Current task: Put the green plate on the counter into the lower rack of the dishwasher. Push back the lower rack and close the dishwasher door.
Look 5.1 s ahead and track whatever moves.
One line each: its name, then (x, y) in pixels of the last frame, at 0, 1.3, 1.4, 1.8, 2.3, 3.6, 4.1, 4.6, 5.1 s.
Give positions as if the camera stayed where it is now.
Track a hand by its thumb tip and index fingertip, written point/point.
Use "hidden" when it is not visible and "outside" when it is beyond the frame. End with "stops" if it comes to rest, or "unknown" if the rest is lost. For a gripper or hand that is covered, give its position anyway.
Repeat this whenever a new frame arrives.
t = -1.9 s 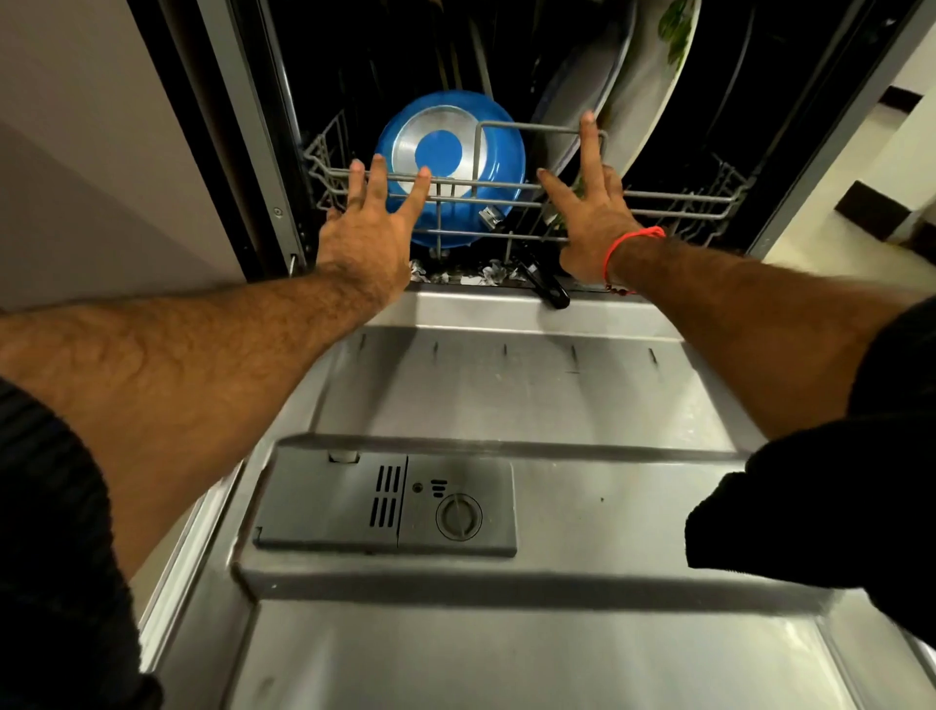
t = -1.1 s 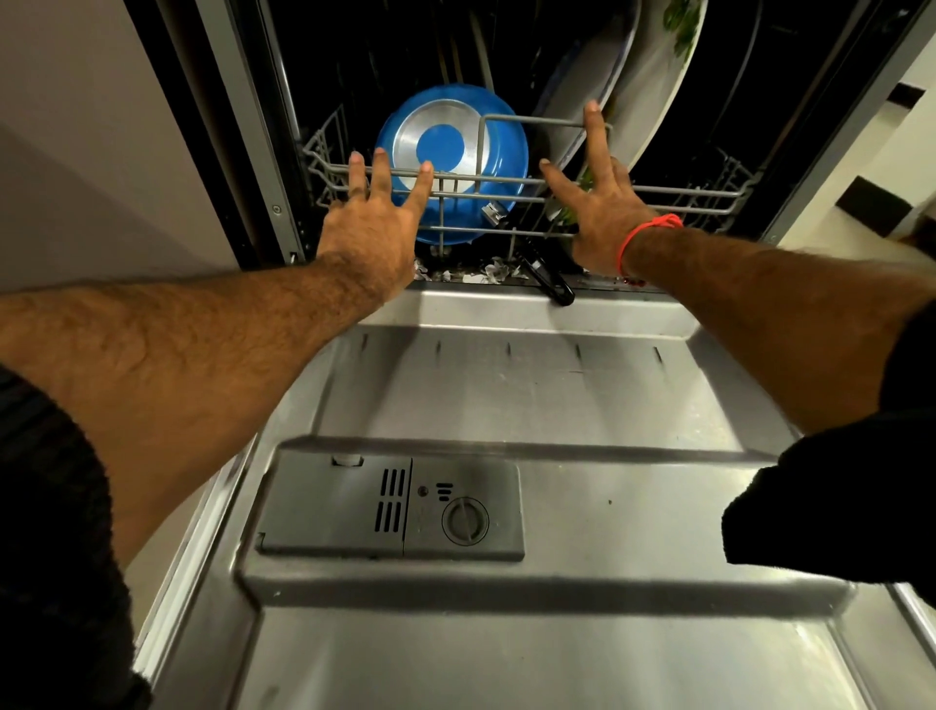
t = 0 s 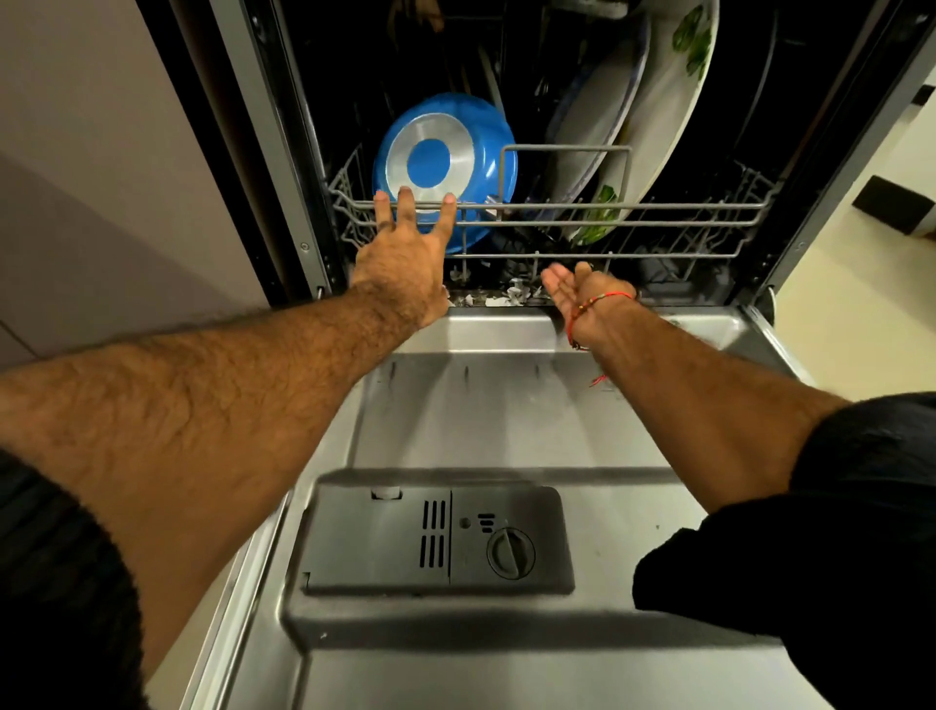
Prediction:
steel dishwasher door: (559, 574) (559, 574) (559, 574) (559, 574) (559, 574) (559, 574) (593, 580) (909, 587) outside
left hand: (441, 292)/(447, 191) (442, 290)/(443, 192) (443, 290)/(445, 191) (444, 296)/(447, 190) (448, 301)/(447, 195) outside outside unknown
right hand: (576, 277)/(574, 261) (539, 278)/(548, 238) (546, 283)/(552, 243) (564, 285)/(554, 272) (609, 307)/(600, 276) outside outside unknown

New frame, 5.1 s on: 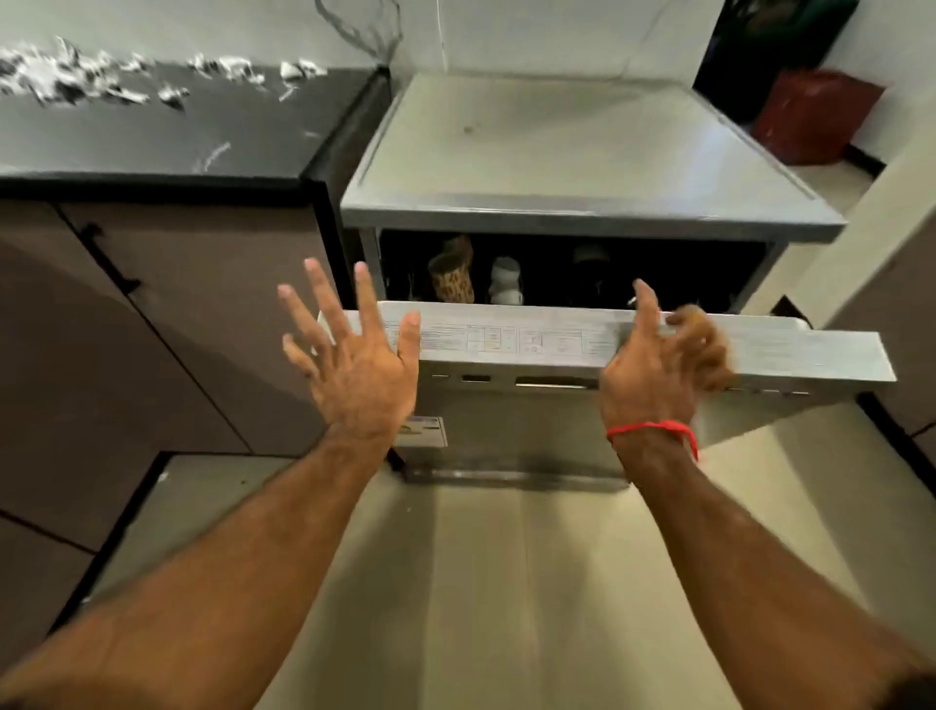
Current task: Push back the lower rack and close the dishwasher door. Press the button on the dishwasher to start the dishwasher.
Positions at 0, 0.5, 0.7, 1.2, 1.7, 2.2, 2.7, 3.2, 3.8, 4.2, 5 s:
steel dishwasher door: (585, 388) (548, 353) (545, 349) (547, 348) (549, 346) (552, 342) (535, 330) stops
left hand: (413, 318)/(355, 267) (469, 255)/(441, 198) (471, 253)/(440, 199) (471, 252)/(441, 202) (475, 250)/(448, 195) (472, 237)/(457, 190) (489, 215)/(456, 185) (465, 107)/(431, 120) outside outside outside
right hand: (637, 334)/(655, 289) (558, 257)/(596, 189) (555, 260)/(592, 200) (553, 258)/(594, 206) (551, 260)/(589, 204) (559, 257)/(586, 202) (533, 222)/(581, 192) (489, 104)/(514, 120) outside outside outside

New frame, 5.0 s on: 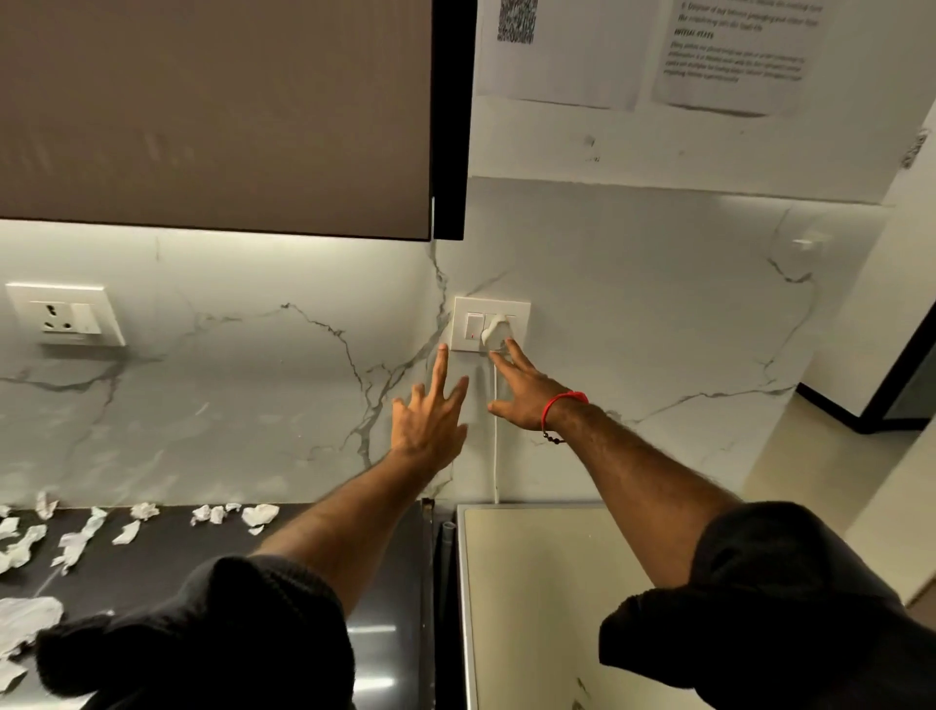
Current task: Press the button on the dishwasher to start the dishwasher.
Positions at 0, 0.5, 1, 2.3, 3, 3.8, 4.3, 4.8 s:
left hand: (468, 428)/(467, 372) (481, 488)/(465, 423) outside/(519, 707) outside outside outside outside outside
right hand: (489, 405)/(492, 348) (515, 456)/(512, 408) outside/(580, 676) outside outside outside outside outside

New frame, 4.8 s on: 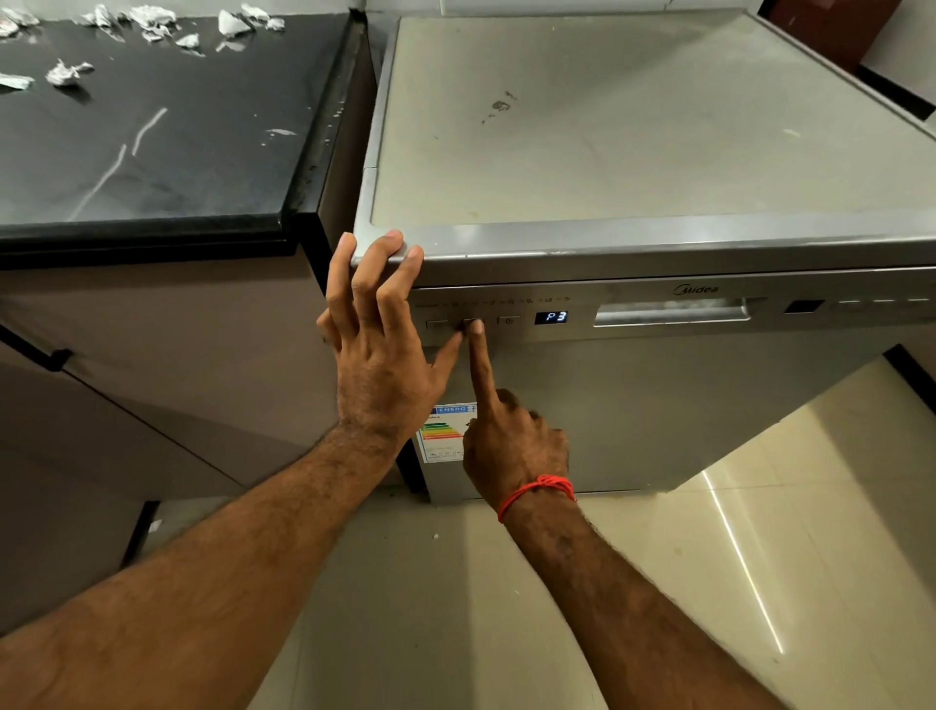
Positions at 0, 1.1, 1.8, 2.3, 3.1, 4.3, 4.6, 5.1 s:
left hand: (467, 329)/(409, 255) (510, 372)/(494, 287) (809, 427)/(847, 340) (719, 441)/(729, 353) (441, 347)/(440, 247) (421, 337)/(464, 244) (452, 352)/(464, 241) (447, 274)/(435, 205)
right hand: (476, 435)/(487, 332) (692, 439)/(734, 356) (843, 411)/(855, 341) (820, 414)/(835, 362) (665, 320)/(624, 233) (653, 290)/(621, 244) (623, 297)/(613, 243) (521, 228)/(559, 242)

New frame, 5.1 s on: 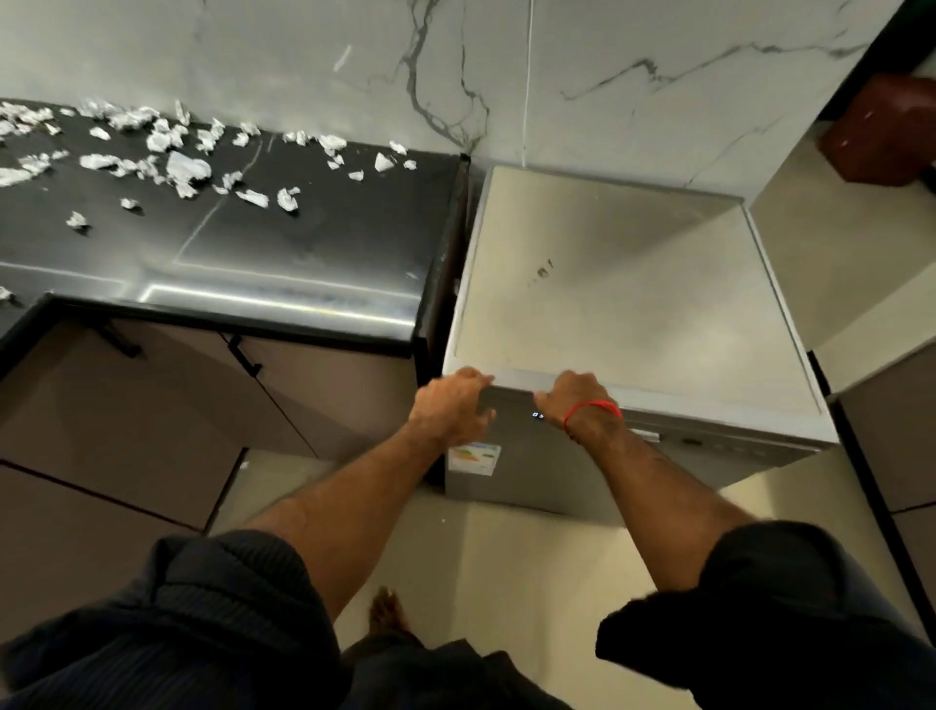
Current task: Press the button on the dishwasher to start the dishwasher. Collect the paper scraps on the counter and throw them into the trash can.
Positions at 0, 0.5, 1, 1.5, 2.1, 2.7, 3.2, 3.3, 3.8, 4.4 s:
pair of white paper scraps: hidden outside outside outside outside outside outside (46, 237) (106, 204) (99, 175)
left hand: (488, 410)/(489, 368) (291, 287)/(290, 249) (225, 238)/(206, 210) (129, 276)/(79, 263) (69, 251)/(37, 239) outside (46, 273)/outside (104, 253)/(64, 244) (182, 245)/(130, 226) (193, 251)/(144, 222)
right hand: (526, 394)/(547, 393) (341, 273)/(348, 252) (261, 226)/(258, 213) (260, 217)/(250, 185) (120, 247)/(138, 228) (81, 263)/(95, 240) (101, 268)/(107, 227) (123, 264)/(116, 214) (200, 234)/(182, 204) (202, 215)/(212, 190)

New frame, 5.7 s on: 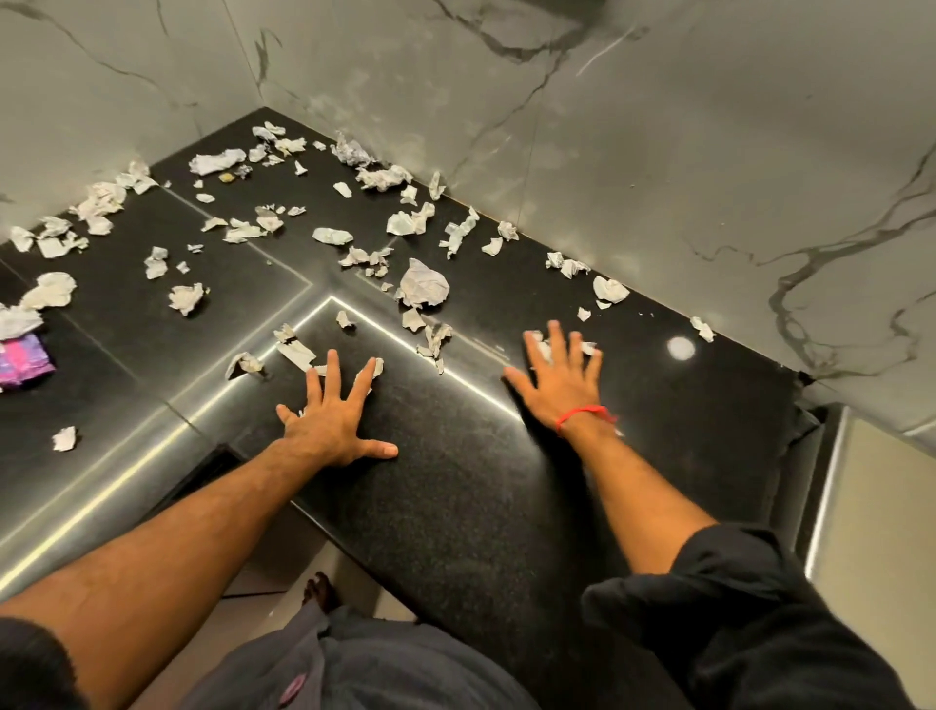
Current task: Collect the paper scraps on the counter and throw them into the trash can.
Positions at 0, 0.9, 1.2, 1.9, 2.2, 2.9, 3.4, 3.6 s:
bunch of small white paper scraps: (563, 348) (457, 362) stops
narrow white paper scrap: (703, 329) (703, 329) (690, 328) (551, 318) (526, 323) (526, 323) (526, 323) hidden
rounded white paper scrap: (610, 290) (610, 290) (610, 290) (610, 290) (610, 290) (560, 292) (524, 294) (477, 317)
crumpled white paper scraps: (566, 265) (566, 265) (566, 265) (566, 265) (566, 265) (566, 265) (561, 267) (515, 289)
left hand: (397, 458)/(374, 360) (397, 454)/(397, 352) (397, 454)/(407, 346) (396, 453)/(426, 338) (393, 453)/(410, 343) (394, 451)/(433, 341) (390, 453)/(414, 352) (393, 453)/(415, 352)
right hand: (508, 371)/(528, 335) (545, 342)/(567, 311) (609, 341)/(651, 323) (550, 345)/(565, 321) (638, 322)/(673, 317) (544, 314)/(567, 281) (511, 300)/(523, 273) (462, 326)/(480, 293)

